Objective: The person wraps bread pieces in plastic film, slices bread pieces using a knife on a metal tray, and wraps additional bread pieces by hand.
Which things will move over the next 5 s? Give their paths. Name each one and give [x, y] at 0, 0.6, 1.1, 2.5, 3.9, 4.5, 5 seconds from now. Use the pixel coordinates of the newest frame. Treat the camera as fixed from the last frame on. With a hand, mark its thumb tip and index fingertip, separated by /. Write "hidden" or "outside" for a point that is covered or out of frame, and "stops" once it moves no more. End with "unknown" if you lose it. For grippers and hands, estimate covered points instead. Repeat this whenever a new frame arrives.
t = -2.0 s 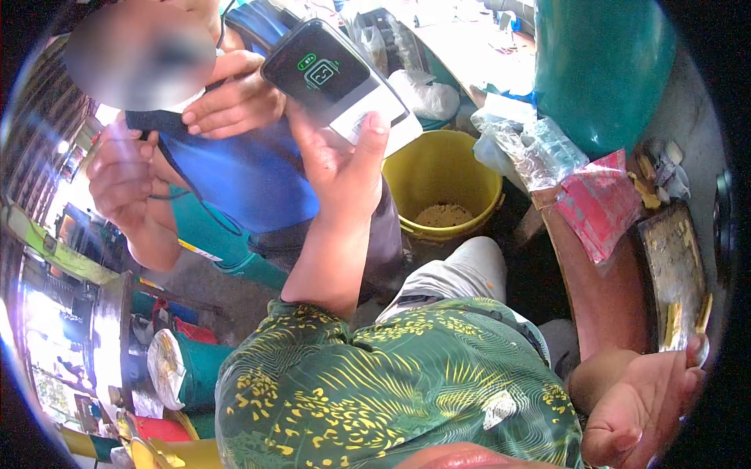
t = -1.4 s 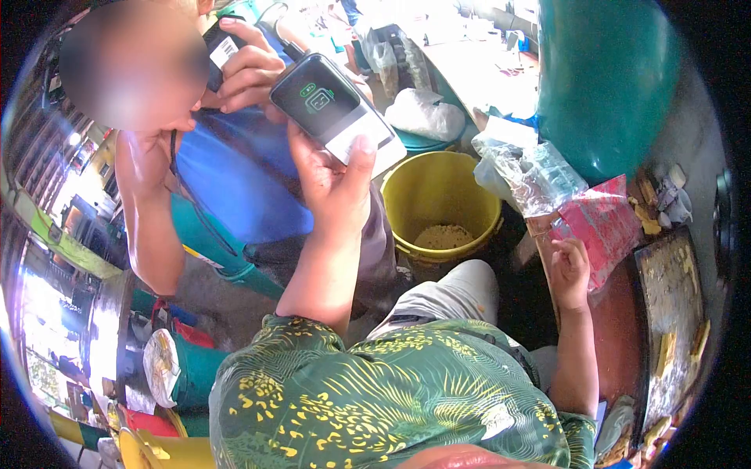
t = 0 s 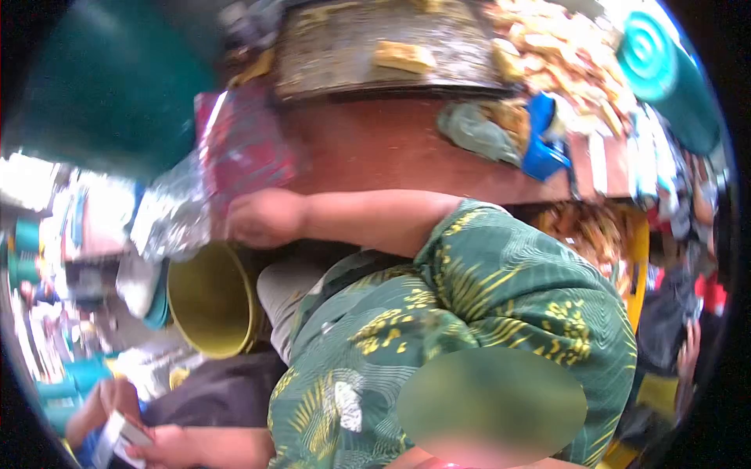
black and white power bank: [122, 441] hidden hidden [107, 446] [108, 436] [108, 440] [108, 462]
left hand: [109, 375]/[99, 378] [131, 256]/[114, 252] [131, 254]/[112, 249] [119, 466]/[95, 433] [123, 468]/[92, 428] outside/[92, 436] unknown
right hand: [239, 241]/[234, 239] [405, 169]/[396, 158] [424, 167]/[416, 156] [375, 143]/[359, 134] [373, 148]/[359, 140] stops

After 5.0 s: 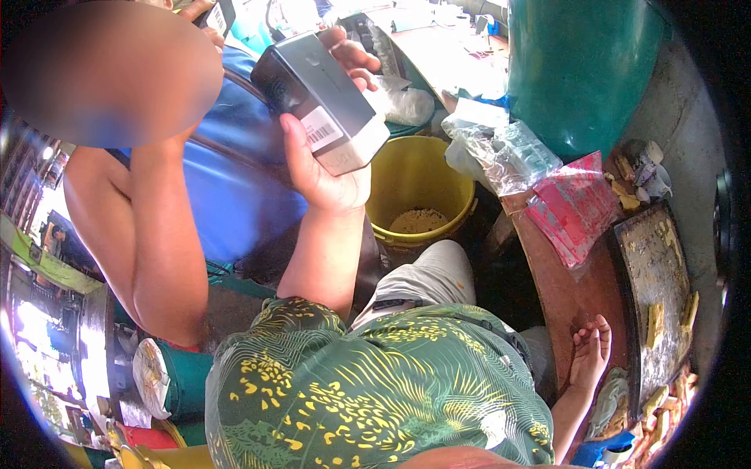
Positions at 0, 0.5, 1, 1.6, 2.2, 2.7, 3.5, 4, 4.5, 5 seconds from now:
black and white power bank: [319, 103] [322, 92] [286, 43] stops
golden bread piece: [654, 325] [654, 325] [654, 325] [654, 325] [654, 325] [661, 327] [643, 415] [610, 359] [610, 381] [607, 378]
left hand: [282, 117]/[334, 40] [293, 100]/[338, 53] [448, 177]/[451, 172] [584, 250]/[588, 229] [576, 251]/[582, 232] [576, 253]/[582, 232] [613, 390]/[633, 379] [581, 228]/[571, 216] [578, 217]/[572, 211] [577, 212]/[572, 209]
right hand: [596, 330]/[600, 317] [597, 331]/[601, 316] [598, 326]/[598, 311] [575, 328]/[577, 310] [625, 335]/[639, 322] [657, 333]/[668, 332] [640, 429]/[647, 409] [610, 366]/[614, 355] [607, 389]/[614, 375] [607, 385]/[615, 371]

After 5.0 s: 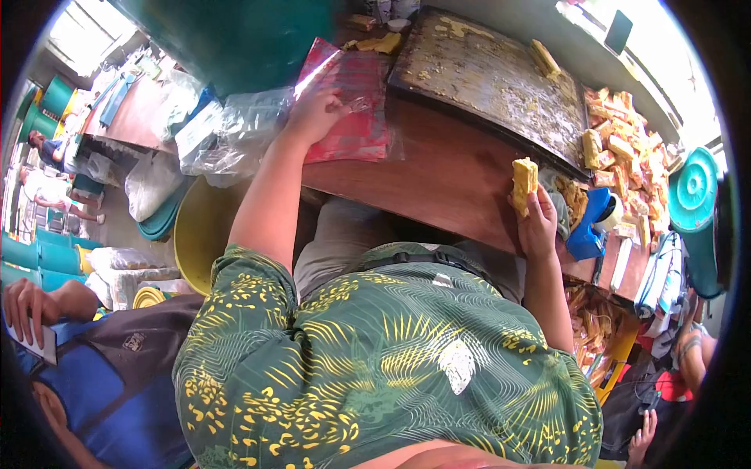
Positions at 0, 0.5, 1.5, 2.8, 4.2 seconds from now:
golden bread piece: [523, 186] [523, 185] [523, 184] [461, 181] [478, 194]
clear plastic wrapper with red print: [356, 106] [352, 103] [347, 98] [437, 181] [458, 193]
left hand: [344, 107]/[340, 108] [348, 111]/[340, 110] [348, 97]/[339, 95] [433, 211]/[426, 157] [428, 186]/[421, 152]
right hand: [531, 193]/[524, 174] [529, 192]/[526, 174] [530, 192]/[527, 172] [462, 194]/[466, 162] [593, 288]/[622, 268]

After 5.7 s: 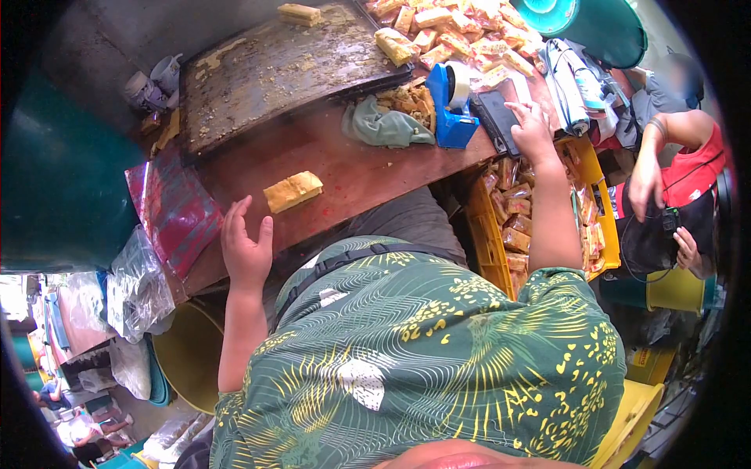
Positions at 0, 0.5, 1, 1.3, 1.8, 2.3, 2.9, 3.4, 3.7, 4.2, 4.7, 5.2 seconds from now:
golden bread piece: [292, 191] [292, 191] [292, 191] [292, 191] [292, 191] [292, 191] [304, 199] [307, 201] [310, 201] [315, 202] [316, 204] [312, 191]
clear plastic wrapper with red print: [293, 199] [293, 199] [293, 199] [293, 199] [293, 199] [304, 194] [305, 199] [307, 201] [311, 201] [315, 201] [317, 204] [313, 190]
right hand: [520, 126]/[508, 103] [528, 133]/[517, 127] [527, 135]/[514, 127] [531, 106]/[523, 88] [340, 223]/[313, 216] [349, 233]/[338, 229] [312, 194]/[308, 180] [327, 190]/[329, 179] [342, 183]/[334, 189] [344, 190]/[349, 177] [359, 204]/[342, 194] [344, 230]/[334, 184]

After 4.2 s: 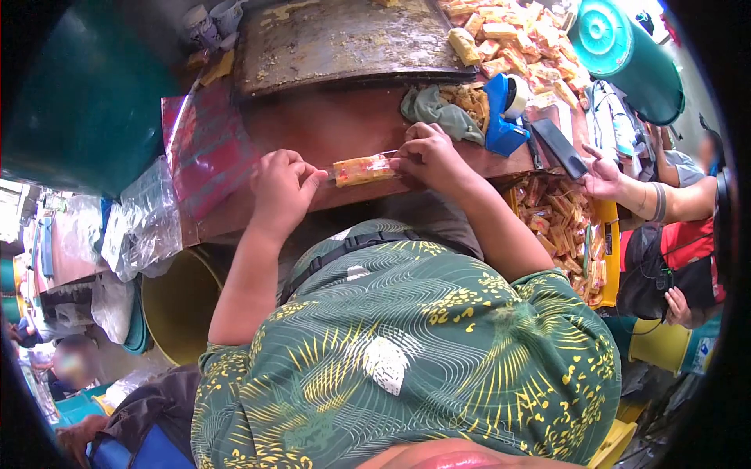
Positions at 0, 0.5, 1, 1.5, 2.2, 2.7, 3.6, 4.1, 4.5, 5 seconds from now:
golden bread piece: [363, 170] [362, 174] [362, 159] [375, 167] [379, 170] [377, 169] [356, 170] [431, 7] stops
clear plastic wrapper with red print: [363, 170] [362, 174] [362, 159] [375, 167] [379, 170] [377, 169] [356, 170] [431, 7] stops
left hand: [320, 178]/[311, 176] [321, 188]/[328, 182] [350, 152]/[343, 145] [386, 198]/[377, 143] [390, 196]/[381, 150] [390, 194]/[377, 146] [354, 137]/[354, 114] [360, 145]/[362, 130] [364, 148]/[366, 136] [369, 150]/[372, 142]
right hand: [395, 165]/[401, 154] [405, 183]/[390, 170] [388, 204]/[388, 157] [396, 191]/[387, 182] [522, 113]/[516, 121] [429, 194]/[432, 186] [399, 202]/[375, 163] [588, 198]/[615, 134] [645, 226]/[641, 210] [624, 239]/[633, 214]

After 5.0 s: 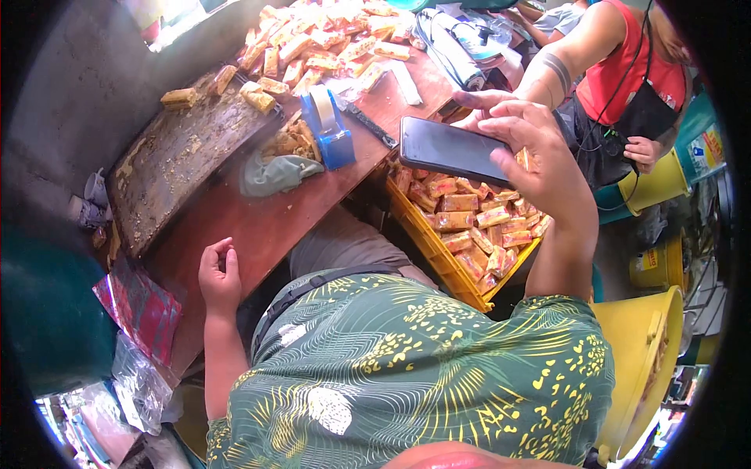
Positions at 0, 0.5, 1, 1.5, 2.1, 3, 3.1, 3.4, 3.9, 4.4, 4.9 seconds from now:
black smartphone: [460, 151] [457, 158] [410, 165] [220, 259] [137, 353] [138, 446] [139, 452] [138, 468] outside hidden hidden
left hand: [230, 250]/[229, 241] [232, 250]/[231, 241] [237, 245]/[234, 233] [232, 295]/[234, 225] [129, 372]/[129, 329] [144, 462]/[135, 432] [143, 466]/[133, 436] outside/[135, 459] outside outside/[96, 462] unknown
right hand: [497, 160]/[488, 127] [487, 197]/[470, 130] [442, 203]/[425, 121] [255, 287]/[218, 218] [261, 313]/[229, 281] [244, 228]/[234, 226] [244, 234]/[234, 231] [266, 370]/[221, 344] [332, 414]/[239, 386] [171, 247]/[139, 244] [235, 81]/[215, 76]

